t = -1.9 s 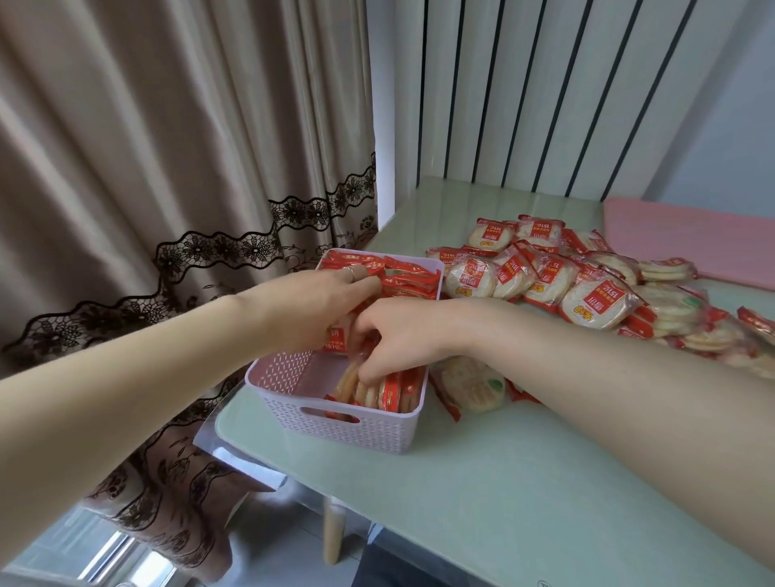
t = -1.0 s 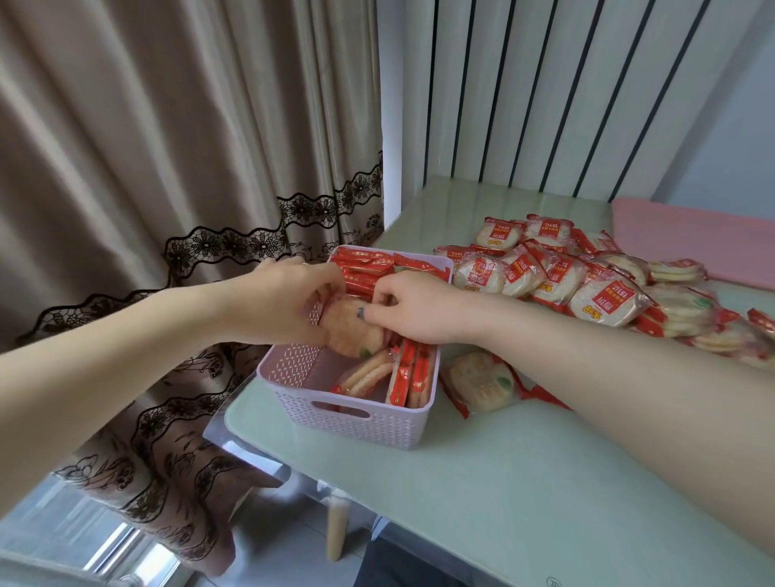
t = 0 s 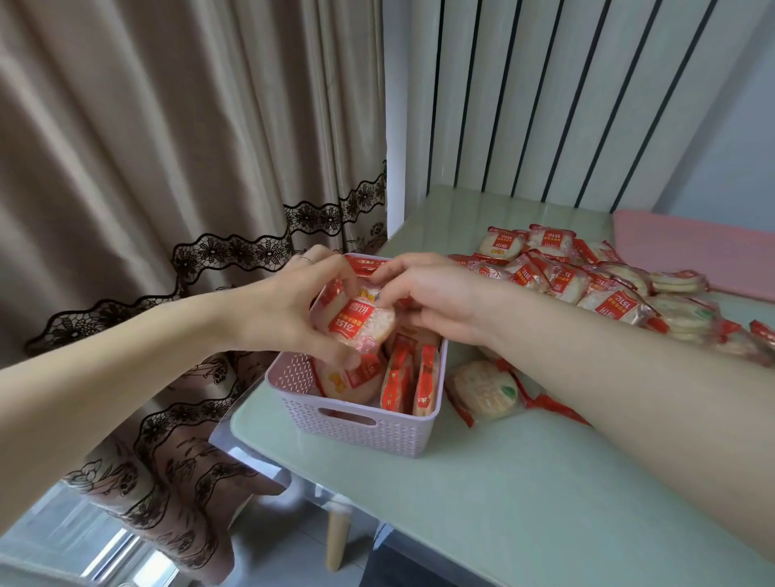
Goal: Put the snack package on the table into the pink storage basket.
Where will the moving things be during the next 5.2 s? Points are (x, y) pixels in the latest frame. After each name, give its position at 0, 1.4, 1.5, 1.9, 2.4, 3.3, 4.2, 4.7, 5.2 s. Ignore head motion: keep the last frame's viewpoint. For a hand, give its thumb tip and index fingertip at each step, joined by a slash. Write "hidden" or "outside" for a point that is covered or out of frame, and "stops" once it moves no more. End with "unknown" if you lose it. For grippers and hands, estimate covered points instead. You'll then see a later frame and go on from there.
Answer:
red and clear rice cracker packet: (361, 323) (363, 337) (363, 338) (364, 337) (314, 365) (344, 343) hidden hidden hidden
red and clear rice cracker packet: (351, 378) (377, 387) (378, 388) (380, 385) (365, 354) (318, 298) (342, 357) (343, 364) (345, 373)
red and clear rice cracker packet: (397, 378) (402, 348) (401, 351) (394, 345) (391, 344) (383, 341) (389, 374) (400, 380) (400, 380)
red and clear rice cracker packet: (426, 379) (426, 379) (426, 379) (426, 379) (426, 379) (426, 379) (426, 379) (423, 389) (406, 372)
left hand: (354, 364)/(354, 302) (363, 374)/(351, 349) (364, 385)/(350, 359) (361, 398)/(354, 356) (349, 373)/(349, 337) (320, 290)/(313, 269) (349, 354)/(376, 315) (366, 367)/(374, 310) (373, 339)/(373, 309)
right hand: (380, 311)/(369, 286) (415, 323)/(410, 316) (413, 324)/(415, 320) (383, 335)/(376, 297) (377, 358)/(363, 313) (391, 319)/(386, 310) (411, 334)/(398, 338) (418, 381)/(402, 387) (392, 334)/(405, 336)

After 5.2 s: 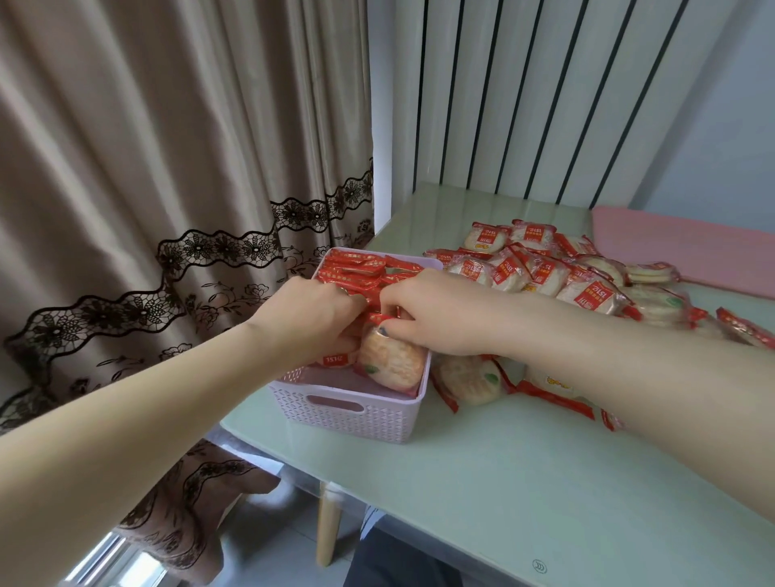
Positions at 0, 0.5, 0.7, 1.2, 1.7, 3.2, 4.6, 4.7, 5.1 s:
red and clear rice cracker packet: (392, 358) (391, 326) (358, 358) (329, 357) (329, 342) (343, 351) (339, 349) (340, 348) (333, 351)
left hand: (360, 329)/(360, 301) (359, 326)/(349, 297) (374, 334)/(361, 303) (318, 332)/(332, 329) (326, 335)/(336, 324) (325, 357)/(367, 326) (343, 373)/(370, 260) (342, 373)/(369, 259) (390, 343)/(414, 239)
right hand: (379, 323)/(392, 325) (403, 270)/(387, 273) (373, 286)/(367, 297) (380, 343)/(377, 326) (385, 337)/(362, 309) (394, 358)/(388, 273) (376, 363)/(393, 261) (376, 363)/(394, 261) (465, 263)/(487, 235)

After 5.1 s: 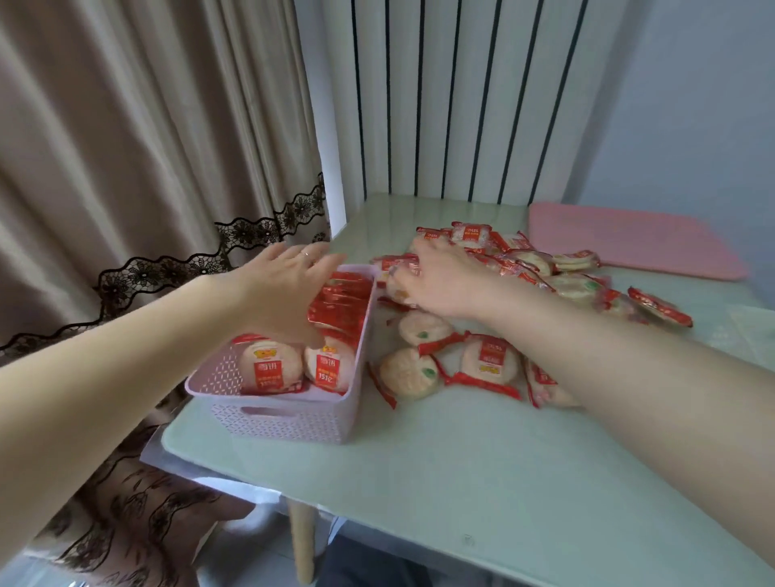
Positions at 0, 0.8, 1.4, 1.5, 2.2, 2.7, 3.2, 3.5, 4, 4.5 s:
bunch of red and clear rice cracker packets: (472, 357) (510, 374) (511, 384) (511, 383) (555, 304) (532, 310) (525, 310) (531, 312) (538, 304) (542, 301)
left hand: (327, 349)/(344, 249) (465, 376)/(456, 321) (474, 417)/(445, 337) (468, 419)/(447, 344) (535, 344)/(485, 327) (524, 369)/(469, 306) (526, 333)/(467, 320) (509, 286)/(482, 309) (526, 282)/(509, 299) (531, 276)/(518, 299)
right hand: (391, 267)/(415, 239) (535, 366)/(554, 359) (546, 418)/(566, 361) (542, 423)/(566, 361) (574, 267)/(584, 271) (542, 289)/(555, 281) (527, 292)/(539, 289) (537, 295)/(542, 296) (546, 288)/(541, 299) (549, 284)/(542, 300)

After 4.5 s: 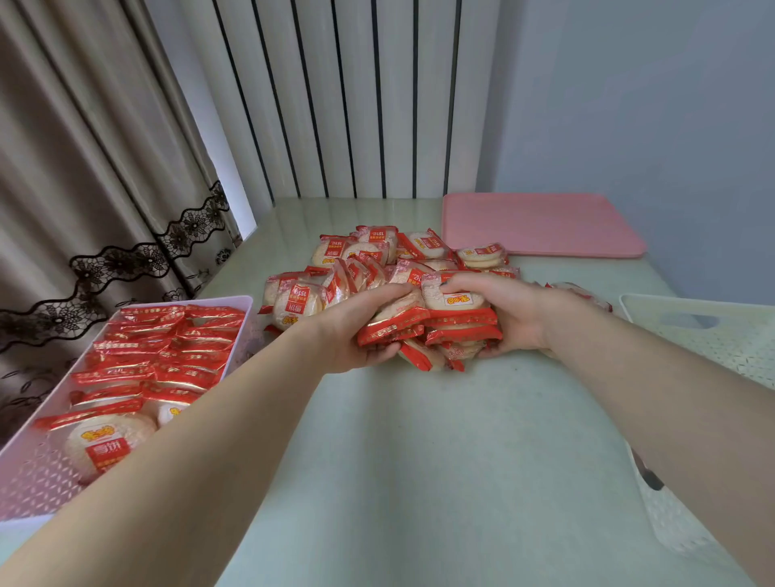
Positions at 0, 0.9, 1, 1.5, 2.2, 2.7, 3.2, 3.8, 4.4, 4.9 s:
pink perforated storage basket: (127, 420) (127, 420) (127, 420) (127, 420) (127, 420) (129, 456) (211, 434) (294, 409) stops
bunch of red and clear rice cracker packets: (430, 317) outside outside outside outside outside (57, 382) (188, 348) (201, 342) (101, 372)
red and clear rice cracker packet: hidden hidden hidden hidden (126, 452) (126, 452) (126, 452) (126, 452) (126, 452) (291, 404)
left hand: (418, 289)/(415, 312) (143, 231)/(171, 252) (72, 239)/(101, 263) (122, 350)/(100, 360) (103, 342)/(93, 296) (116, 318)/(156, 319) (148, 279)/(218, 311) (237, 286)/(241, 311) (239, 303)/(231, 281) (219, 382)/(238, 353)
right hand: (441, 294)/(439, 310) (201, 229)/(199, 261) (138, 244)/(143, 278) (122, 328)/(197, 277) (141, 284)/(208, 250) (111, 317)/(178, 261) (175, 297)/(227, 275) (264, 260)/(312, 234) (292, 261)/(307, 228) (280, 386)/(254, 382)

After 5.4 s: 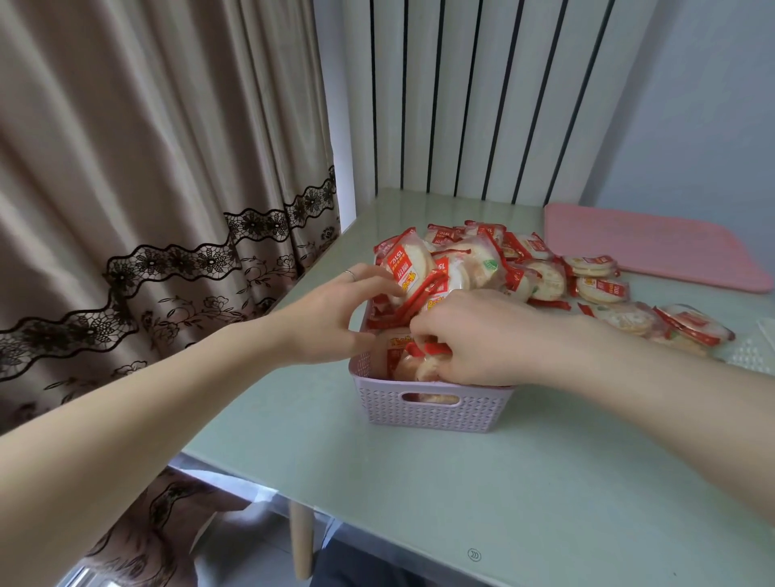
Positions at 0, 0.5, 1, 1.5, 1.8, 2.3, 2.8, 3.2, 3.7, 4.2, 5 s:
red and clear rice cracker packet: (420, 359) (414, 326) (400, 307) (391, 311) (399, 328) (390, 302) (382, 292) (405, 338) (398, 343) (398, 343) hidden
red and clear rice cracker packet: hidden (452, 353) (453, 365) (453, 365) (453, 365) (453, 365) (453, 365) (453, 365) (453, 365) (453, 365) (434, 367)
left hand: (371, 339)/(402, 298) (421, 361)/(407, 296) (407, 326)/(402, 302) (383, 311)/(400, 304) (398, 312)/(410, 287) (371, 301)/(394, 290) (371, 282)/(394, 257) (419, 331)/(424, 319) (420, 358)/(400, 275) (415, 354)/(416, 275) (419, 351)/(421, 267)
right hand: (436, 355)/(438, 351) (412, 299)/(425, 289) (405, 273)/(422, 287) (421, 308)/(418, 276) (406, 305)/(413, 295) (444, 303)/(418, 266) (437, 294)/(429, 259) (457, 279)/(425, 262) (457, 292)/(425, 263) (444, 305)/(431, 267) (440, 363)/(420, 363)

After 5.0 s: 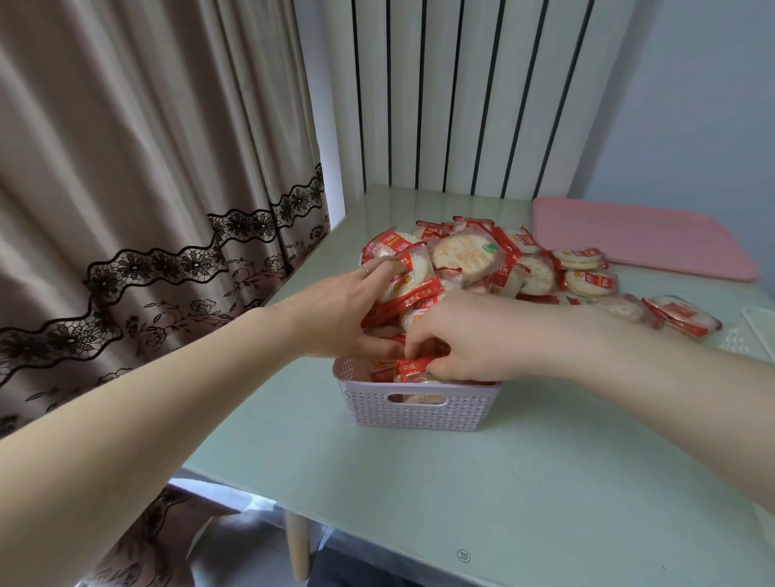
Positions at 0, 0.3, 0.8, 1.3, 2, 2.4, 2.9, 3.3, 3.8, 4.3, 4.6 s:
red and clear rice cracker packet: (415, 369) (417, 355) (422, 318) (430, 307) (393, 361) (388, 366) stops
red and clear rice cracker packet: (425, 395) (425, 395) (425, 395) (425, 395) (425, 395) (425, 395) (436, 381) (439, 360) (441, 296) (429, 300) (426, 310)
left hand: (406, 351)/(406, 265) (372, 366)/(402, 264) (378, 357)/(398, 268) (387, 345)/(403, 269) (392, 375)/(401, 270) (393, 383)/(405, 268) (390, 381)/(407, 266) (383, 382)/(407, 264) (387, 348)/(400, 270) (401, 274)/(413, 288) (411, 346)/(407, 296)
right hand: (426, 362)/(406, 363) (418, 328)/(401, 325) (438, 275)/(408, 274) (451, 306)/(417, 237) (401, 345)/(400, 347) (461, 342)/(439, 357) (478, 361)/(447, 391) (491, 346)/(470, 371) (460, 240)/(484, 289) (458, 295)/(471, 265) (452, 302)/(438, 258)

